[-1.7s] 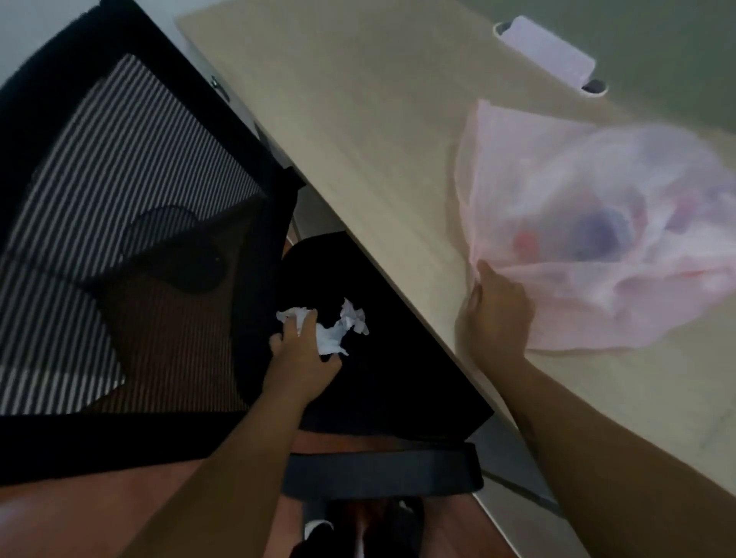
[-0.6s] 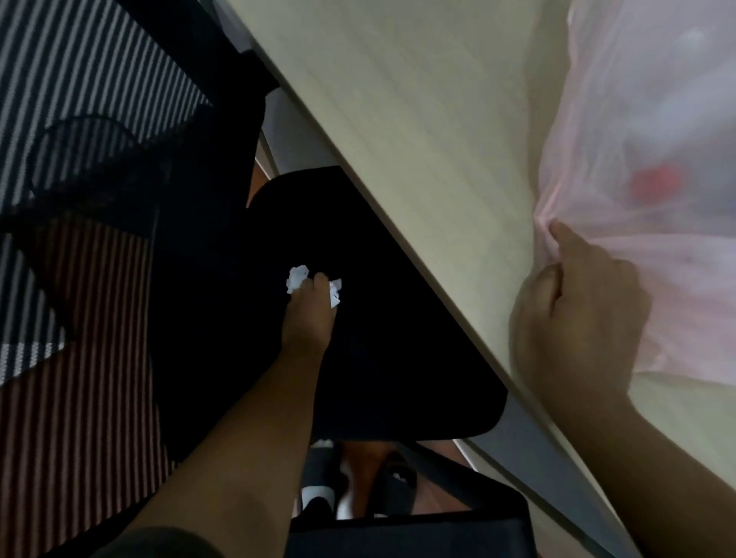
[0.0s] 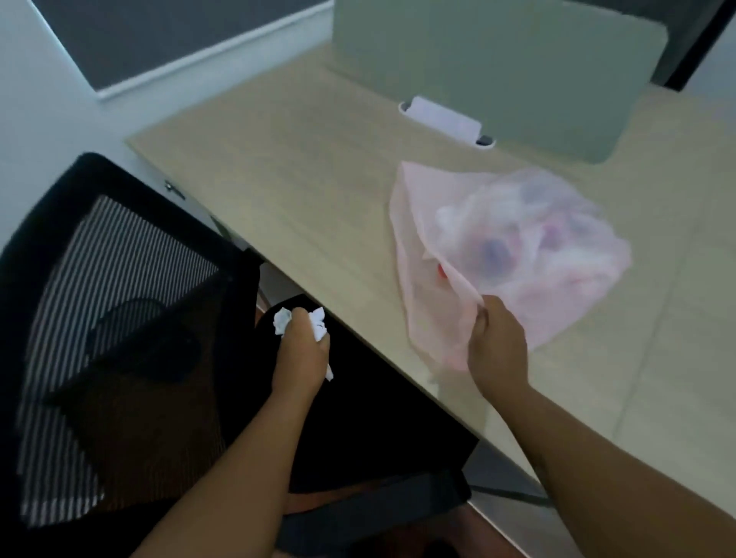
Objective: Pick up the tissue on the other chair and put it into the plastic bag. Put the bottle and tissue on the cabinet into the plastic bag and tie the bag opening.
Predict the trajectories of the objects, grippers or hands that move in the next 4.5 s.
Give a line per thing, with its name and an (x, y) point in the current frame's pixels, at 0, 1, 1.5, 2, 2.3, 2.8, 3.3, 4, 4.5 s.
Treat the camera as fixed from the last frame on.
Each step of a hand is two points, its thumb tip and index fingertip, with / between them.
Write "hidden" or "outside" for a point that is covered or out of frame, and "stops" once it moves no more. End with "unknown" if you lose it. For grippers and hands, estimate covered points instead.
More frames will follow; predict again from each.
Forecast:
pink plastic bag: (504, 253) (549, 222) (551, 242) (535, 199) (499, 234) (524, 224) (528, 258) outside hidden
small crumpled white tissues: (301, 322) (529, 222) hidden hidden hidden hidden hidden hidden hidden
black mesh office chair: (201, 374) (201, 374) (201, 374) (201, 374) (181, 380) (234, 414) (312, 427) outside outside
left hand: (317, 335)/(316, 332) (545, 227)/(506, 219) (449, 206)/(423, 204) (382, 127)/(362, 123) (109, 261)/outside (85, 404)/(21, 384) (261, 388)/(176, 381) (90, 269)/(57, 268) unknown
right hand: (484, 309)/(474, 308) (695, 223)/(653, 216) outside outside (699, 48)/(642, 66) outside/(626, 23) outside unknown

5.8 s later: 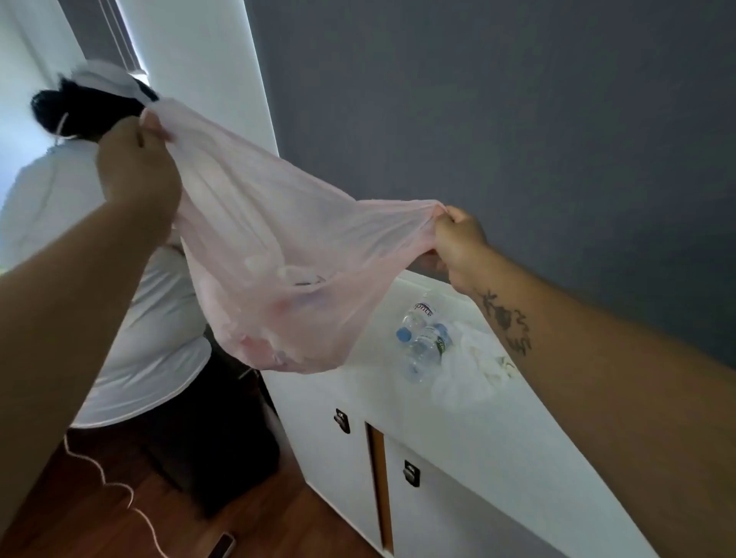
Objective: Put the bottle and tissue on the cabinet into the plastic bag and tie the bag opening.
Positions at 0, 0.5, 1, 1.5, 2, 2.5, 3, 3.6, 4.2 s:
pink plastic bag: (293, 265) (353, 290) (397, 313) (404, 317) (384, 305) (366, 301) (356, 303) (386, 315) (369, 303)
large crumpled white tissue: (471, 368) (471, 368) (471, 368) (474, 368) (371, 287) hidden hidden hidden hidden
clear bottle with green label: (424, 353) (424, 353) (424, 353) (424, 353) (424, 353) (424, 353) (424, 353) (485, 286) (340, 307)
left hand: (145, 112)/(178, 147) (276, 219)/(287, 229) (328, 251)/(332, 261) (339, 261)/(344, 271) (317, 246)/(333, 258) (292, 245)/(311, 258) (270, 221)/(289, 232) (323, 248)/(334, 256) (302, 253)/(312, 262)
right hand: (441, 212)/(425, 215) (452, 248)/(442, 250) (465, 391)/(459, 325) (483, 373)/(480, 354) (366, 306)/(366, 280) (357, 338)/(338, 295) (458, 354)/(447, 321) (495, 314)/(495, 280) (331, 326)/(335, 295)

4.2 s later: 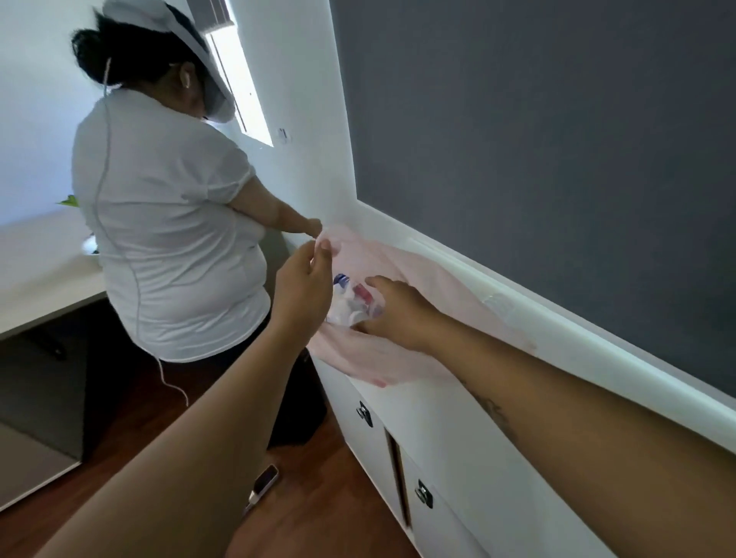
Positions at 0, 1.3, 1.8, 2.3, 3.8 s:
pink plastic bag: (397, 305) (403, 309) (364, 297) (433, 244) (555, 331)
clear bottle with white and red label: (497, 307) (423, 313) hidden hidden hidden
left hand: (322, 239)/(338, 248) (337, 229)/(352, 243) (305, 208)/(325, 220) (341, 141)/(338, 150) (514, 198)/(536, 205)
right hand: (348, 325)/(364, 286) (412, 325)/(420, 302) (393, 303)/(430, 251) (632, 211)/(614, 201) outside

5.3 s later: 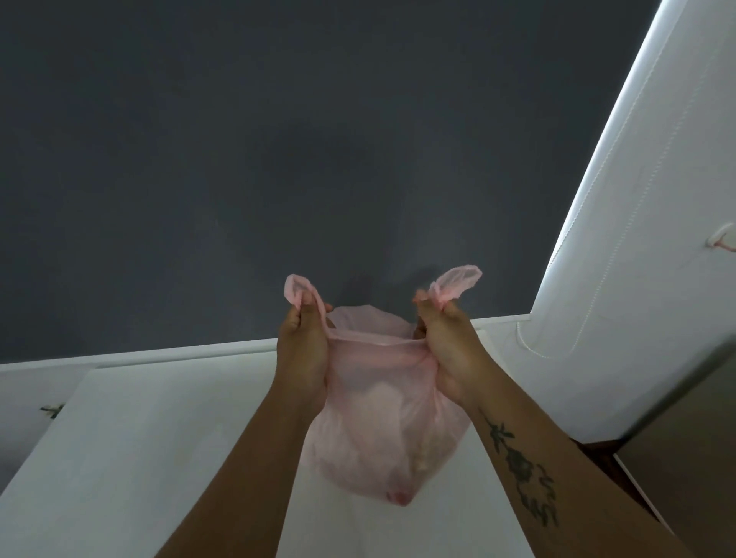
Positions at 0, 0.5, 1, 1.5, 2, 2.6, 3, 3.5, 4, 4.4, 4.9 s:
pink plastic bag: (382, 403) (388, 410) (389, 404) (383, 406) (385, 401) (393, 398) (392, 398) (392, 389) (397, 392) (399, 397) (386, 388)
left hand: (304, 287)/(336, 303) (326, 304)/(341, 299) (347, 299)/(357, 303) (380, 304)/(382, 305) (367, 292)/(370, 306) (352, 280)/(361, 291) (351, 282)/(358, 301) (358, 279)/(362, 298) (362, 275)/(367, 295) (368, 275)/(367, 301) (355, 279)/(361, 296)
right hand: (419, 290)/(406, 305) (422, 293)/(404, 310) (415, 294)/(406, 292) (380, 305)/(375, 310) (400, 282)/(391, 299) (384, 325)/(373, 343) (371, 342)/(370, 292) (403, 287)/(392, 283) (387, 308)/(389, 294) (397, 303)/(397, 301) (389, 305)/(380, 305)

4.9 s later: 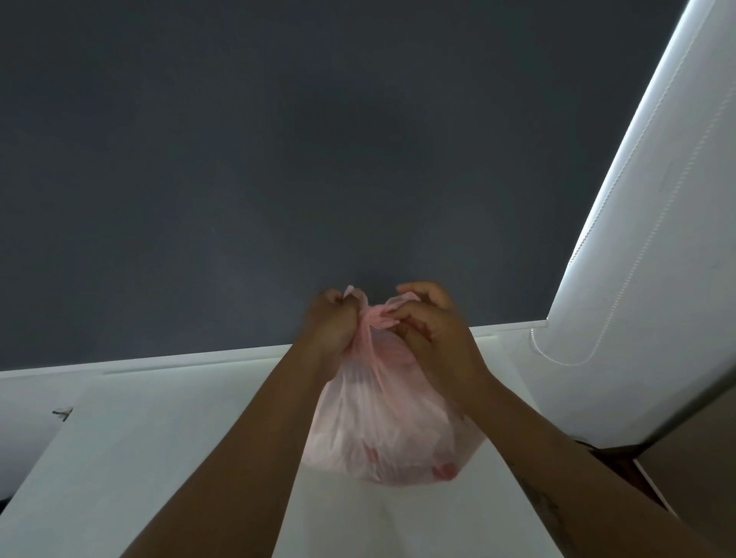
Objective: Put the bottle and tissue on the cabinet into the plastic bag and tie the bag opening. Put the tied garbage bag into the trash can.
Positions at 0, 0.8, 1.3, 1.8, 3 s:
pink plastic bag: (389, 405) (380, 382) (426, 397) outside (647, 481)
left hand: (357, 288)/(364, 305) (306, 322)/(307, 327) (373, 346)/(357, 329) outside/(712, 354) (618, 448)/(601, 444)
right hand: (392, 318)/(382, 318) (419, 309)/(425, 299) (479, 375)/(491, 369) outside (666, 471)/(678, 468)

